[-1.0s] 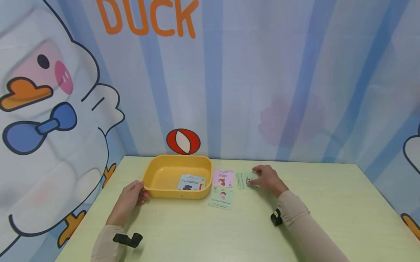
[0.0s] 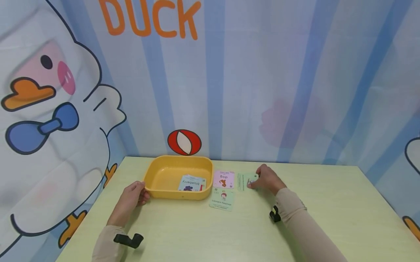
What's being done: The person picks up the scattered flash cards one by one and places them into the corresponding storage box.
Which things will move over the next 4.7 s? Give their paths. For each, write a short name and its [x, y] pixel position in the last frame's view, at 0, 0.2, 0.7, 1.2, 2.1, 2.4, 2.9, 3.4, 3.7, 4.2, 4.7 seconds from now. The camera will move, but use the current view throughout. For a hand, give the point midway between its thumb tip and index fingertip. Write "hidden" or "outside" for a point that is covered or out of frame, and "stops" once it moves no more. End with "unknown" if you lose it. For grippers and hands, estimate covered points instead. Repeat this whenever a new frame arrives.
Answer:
right hand: [249, 176] [249, 175] [250, 175] [249, 175] [249, 176] [248, 176] [249, 175] [250, 173] [250, 173] [251, 170] [251, 166]

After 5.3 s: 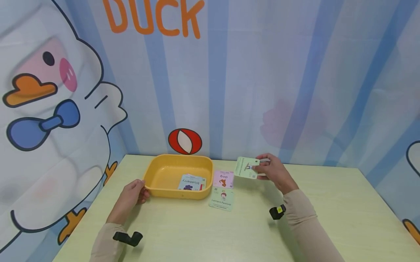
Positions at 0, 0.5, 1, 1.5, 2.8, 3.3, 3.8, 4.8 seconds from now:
green flash card with dark figure drawing: [247, 167] [244, 164] [238, 164] [233, 164] [217, 168] [211, 169] [203, 171] [196, 172]
right hand: [251, 160] [248, 157] [243, 157] [238, 157] [223, 160] [217, 161] [209, 161] [203, 163]

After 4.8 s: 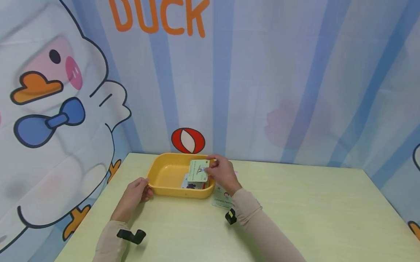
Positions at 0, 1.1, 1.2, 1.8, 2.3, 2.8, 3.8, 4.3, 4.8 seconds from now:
green flash card with dark figure drawing: [199, 171] [198, 172] [198, 172] [198, 172] [197, 173] [195, 176] [197, 183] stops
right hand: [206, 162] [205, 164] [205, 164] [205, 164] [204, 165] [205, 167] [206, 168] [218, 168] [229, 180]

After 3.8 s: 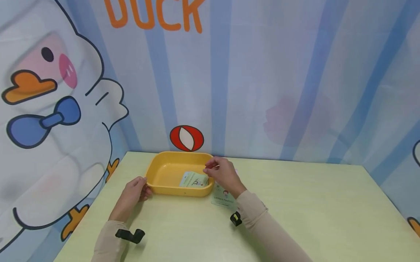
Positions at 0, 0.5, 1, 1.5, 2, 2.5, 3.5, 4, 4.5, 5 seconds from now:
right hand: [205, 166] [217, 166] [228, 177] [226, 189] [227, 191] [227, 190] [228, 187] [229, 186] stops

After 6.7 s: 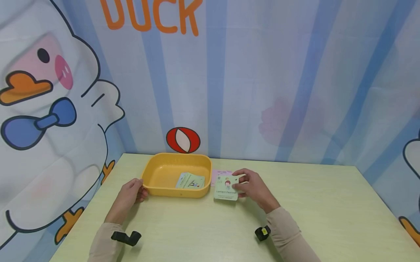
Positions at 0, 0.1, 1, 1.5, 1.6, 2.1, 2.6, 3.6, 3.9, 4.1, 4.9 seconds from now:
green Lantern Festival flash card: [226, 188] [227, 187] [232, 180] [233, 172] [233, 171] [230, 168] [227, 167] [218, 167] stops
right hand: [230, 177] [231, 176] [238, 171] [240, 164] [240, 163] [238, 160] [235, 159] [226, 160] stops

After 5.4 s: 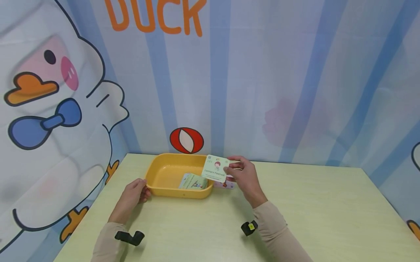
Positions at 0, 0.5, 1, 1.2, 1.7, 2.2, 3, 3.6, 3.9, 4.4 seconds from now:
green Lantern Festival flash card: [215, 168] [211, 169] [207, 170] [206, 171] [201, 172] [198, 170] [194, 169] stops
right hand: [224, 161] [220, 161] [216, 162] [214, 163] [210, 164] [207, 162] [203, 160] stops

